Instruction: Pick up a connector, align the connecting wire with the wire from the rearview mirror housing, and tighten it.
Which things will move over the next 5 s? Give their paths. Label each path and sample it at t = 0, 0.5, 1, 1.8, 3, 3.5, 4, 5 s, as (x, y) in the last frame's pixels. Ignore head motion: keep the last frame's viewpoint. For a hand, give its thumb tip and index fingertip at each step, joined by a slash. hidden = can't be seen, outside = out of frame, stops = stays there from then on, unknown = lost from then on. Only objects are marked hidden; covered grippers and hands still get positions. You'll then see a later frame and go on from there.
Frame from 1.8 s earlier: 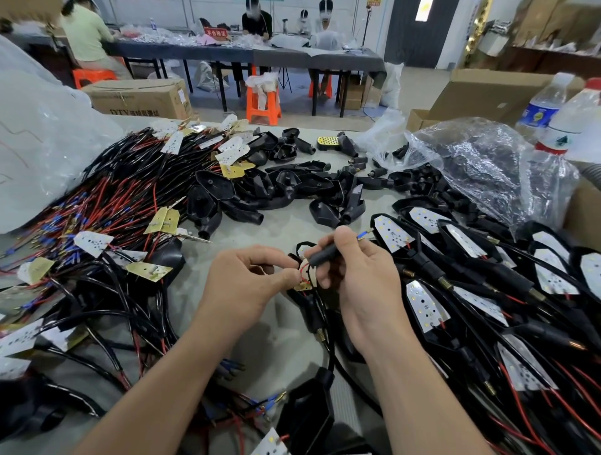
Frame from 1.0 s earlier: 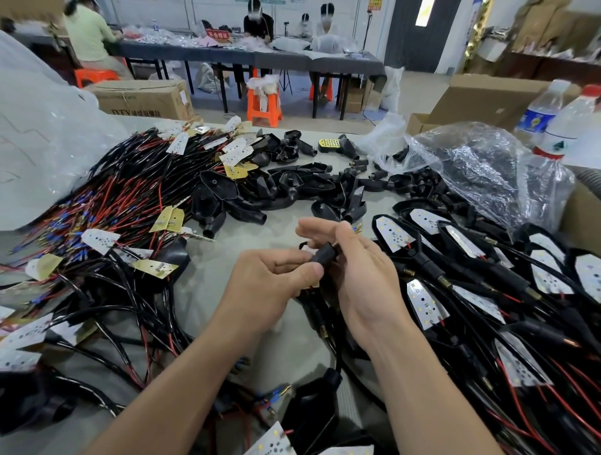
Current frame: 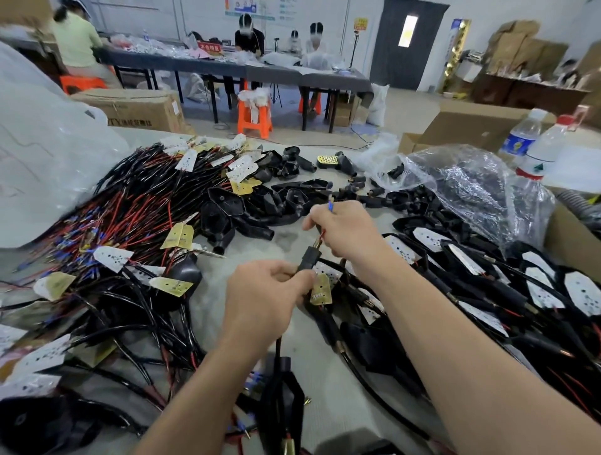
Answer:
black cylindrical connector: (309, 260) (308, 255) (307, 258) (313, 276) (328, 293) (314, 272) (342, 264) (328, 275)
black mirror housing with wired LED board: (281, 408) (267, 419) (265, 422) (279, 428) (302, 370) (278, 340) (285, 280) (279, 284)
left hand: (313, 267)/(312, 282) (303, 261)/(318, 270) (298, 257)/(323, 280) (313, 271)/(324, 271) (331, 294)/(340, 305) (316, 280)/(322, 273) (295, 272)/(298, 255) (284, 275)/(296, 265)
right hand: (315, 217)/(307, 235) (306, 214)/(293, 231) (302, 216)/(293, 238) (303, 229)/(294, 244) (390, 178)/(374, 185) (321, 272)/(310, 268) (352, 261)/(349, 253) (334, 264)/(338, 273)

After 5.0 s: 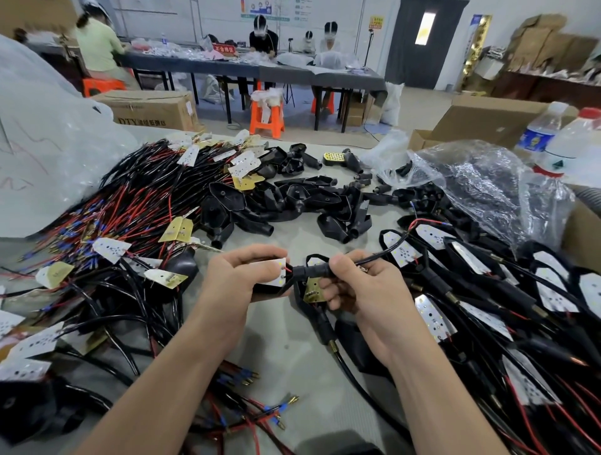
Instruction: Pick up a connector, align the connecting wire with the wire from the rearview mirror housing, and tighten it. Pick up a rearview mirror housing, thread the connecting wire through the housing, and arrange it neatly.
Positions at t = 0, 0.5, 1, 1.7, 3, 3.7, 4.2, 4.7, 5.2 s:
black cylindrical connector: (320, 270) (319, 274) (325, 262) (330, 254) (463, 277) stops
black mirror housing with wired LED board: (271, 279) (265, 273) (281, 265) (285, 257) (437, 231) stops
black cable with white LED board: hidden hidden hidden hidden hidden hidden (212, 336) (235, 333) (314, 259)
black cable with yellow-backed LED board: (184, 231) (184, 231) (184, 231) (184, 231) (184, 231) (232, 238) (231, 237) (229, 246) (230, 244)
left hand: (277, 270)/(289, 259) (277, 261)/(283, 252) (280, 252)/(289, 236) (272, 250)/(284, 255) (239, 267)/(231, 252) (211, 241)/(213, 221) (194, 234)/(199, 218) (209, 232)/(211, 220) (301, 288)/(314, 292)
right hand: (328, 259)/(331, 268) (323, 259)/(327, 275) (332, 249)/(337, 263) (342, 237)/(340, 261) (333, 290)/(320, 279) (242, 274)/(234, 266) (209, 303)/(234, 306) (226, 289)/(236, 305) (319, 223)/(314, 226)

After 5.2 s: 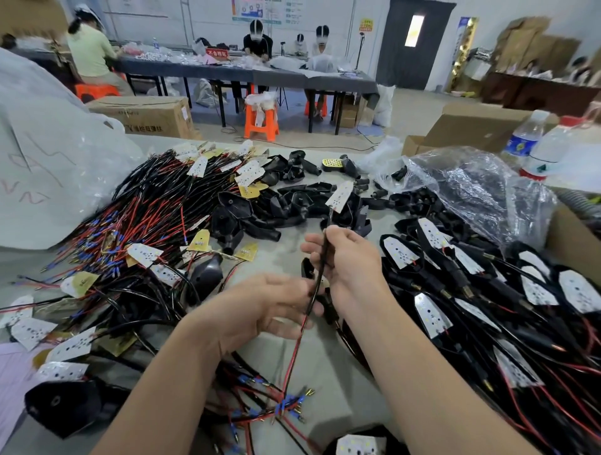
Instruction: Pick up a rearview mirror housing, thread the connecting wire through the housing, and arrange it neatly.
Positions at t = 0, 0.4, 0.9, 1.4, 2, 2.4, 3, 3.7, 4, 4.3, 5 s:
black cable with white LED board: (322, 263) (332, 281) (318, 292) (353, 269) (374, 260) (336, 289) (366, 261) (381, 250) (379, 254) (382, 256) (305, 253)
black mirror housing shell: (260, 230) (260, 230) (260, 230) (260, 230) (296, 247) (289, 249) (280, 253) (312, 250) (326, 266) (335, 274) (359, 264)
left hand: (313, 289)/(324, 293) (295, 258)/(302, 272) (243, 242)/(246, 242) (267, 258)/(265, 232) (296, 257)/(291, 266) (281, 234)/(302, 243) (288, 253)/(257, 240) (280, 267)/(293, 245) (302, 272)/(321, 254) (311, 268)/(318, 256) (277, 251)/(279, 242)
right hand: (326, 229)/(321, 232) (304, 255)/(304, 254) (302, 293)/(295, 283) (355, 259)/(347, 258) (371, 257)/(363, 261) (328, 283)/(319, 301) (351, 271)/(345, 272) (361, 260)/(354, 258) (355, 264)/(350, 260) (355, 268)/(349, 262) (342, 279)/(353, 242)

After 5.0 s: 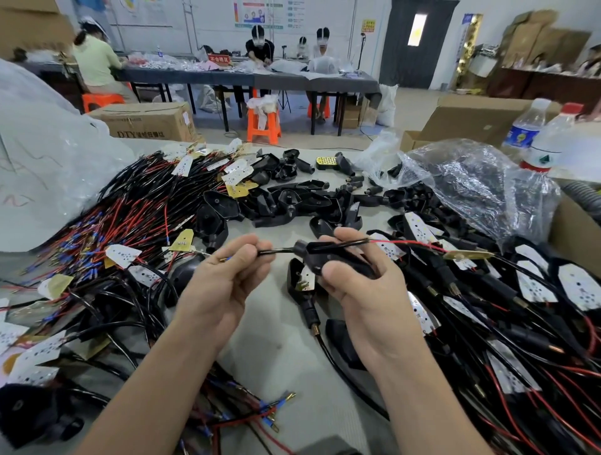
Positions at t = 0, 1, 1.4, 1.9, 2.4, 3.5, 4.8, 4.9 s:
black cable with white LED board: (282, 250) (264, 278) (240, 261) (256, 232) (247, 236) (255, 240) (290, 255) (297, 249)
black mirror housing shell: (336, 260) (331, 280) (315, 307) (313, 385) (311, 347) (299, 374) (290, 406) (294, 396)
left hand: (255, 249)/(258, 239) (287, 273)/(303, 253) (236, 248)/(260, 272) (263, 240)/(286, 250) (268, 250)/(281, 264) (274, 256)/(285, 263) (301, 321)/(289, 330) (306, 321)/(294, 332)
right hand: (317, 277)/(332, 237) (330, 277)/(321, 267) (317, 306)/(306, 269) (267, 325)/(260, 331) (289, 288)/(277, 309) (282, 312)/(269, 327) (260, 192)/(252, 193) (278, 179)/(272, 177)

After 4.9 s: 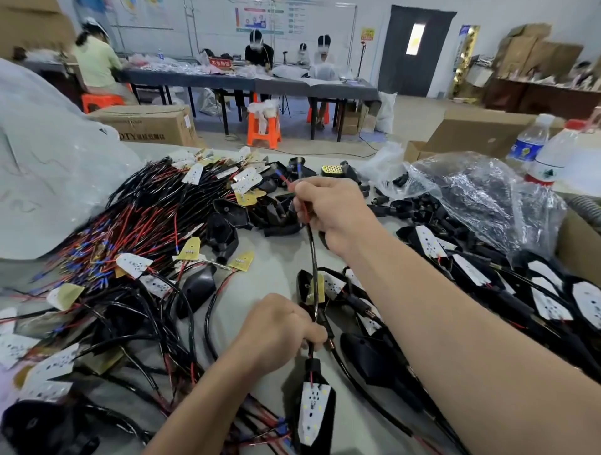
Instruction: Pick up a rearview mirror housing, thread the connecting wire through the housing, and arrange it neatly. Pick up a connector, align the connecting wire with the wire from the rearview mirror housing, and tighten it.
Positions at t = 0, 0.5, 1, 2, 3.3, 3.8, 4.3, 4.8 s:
black cable with white LED board: (314, 263) (353, 335) (351, 350) (355, 356) (374, 398) (331, 383) (310, 384) (310, 388)
black mirror housing shell: (313, 413) (327, 436) (325, 438) (328, 435) (326, 453) outside outside outside
black cylindrical connector: hidden hidden hidden hidden (331, 265) (345, 261) (342, 264) (338, 268)
left hand: (322, 336)/(310, 346) (278, 263)/(286, 263) (280, 272)/(289, 273) (284, 278)/(291, 283) (308, 276)/(320, 287) (321, 289)/(317, 302) (317, 293)/(319, 301) (320, 297)/(318, 301)
right hand: (294, 191)/(289, 190) (295, 257)/(292, 243) (365, 192)/(352, 196) (446, 236)/(431, 231) (329, 272)/(335, 245) (345, 263)/(345, 246) (340, 271)/(339, 246) (337, 278)/(334, 250)

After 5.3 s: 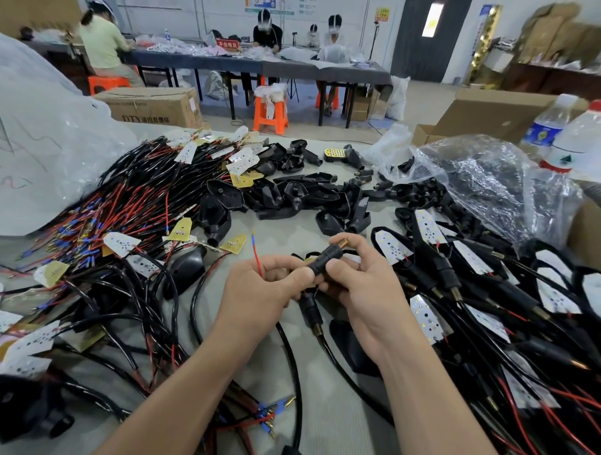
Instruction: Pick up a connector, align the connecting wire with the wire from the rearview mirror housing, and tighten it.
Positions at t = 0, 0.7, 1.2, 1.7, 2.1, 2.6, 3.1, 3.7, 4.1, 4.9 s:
black cable with white LED board: (294, 371) (304, 365) (313, 363) (303, 368) (293, 359) (285, 359) (305, 353) (305, 362) (306, 355) (335, 371)
black mirror housing shell: (290, 451) hidden hidden hidden hidden hidden (279, 447) (279, 451) (276, 448) hidden
black cylindrical connector: (325, 259) (325, 255) (325, 254) (325, 257) (319, 271) (314, 273) (326, 261) (318, 268) (325, 262) (317, 267)
left hand: (307, 272)/(309, 270) (294, 282)/(292, 267) (294, 289)/(299, 290) (302, 285)/(308, 293) (304, 295)/(308, 298) (263, 238)/(279, 252) (293, 275)/(286, 280) (297, 285)/(295, 285) (291, 269)/(291, 263) (321, 289)/(309, 249)
right hand: (325, 269)/(325, 244) (322, 265)/(324, 240) (324, 263)/(328, 238) (320, 268)/(327, 245) (329, 248)/(316, 255) (331, 257)/(314, 262) (345, 248)/(330, 249) (334, 251)/(319, 253) (341, 248)/(326, 248) (329, 247)/(318, 252)

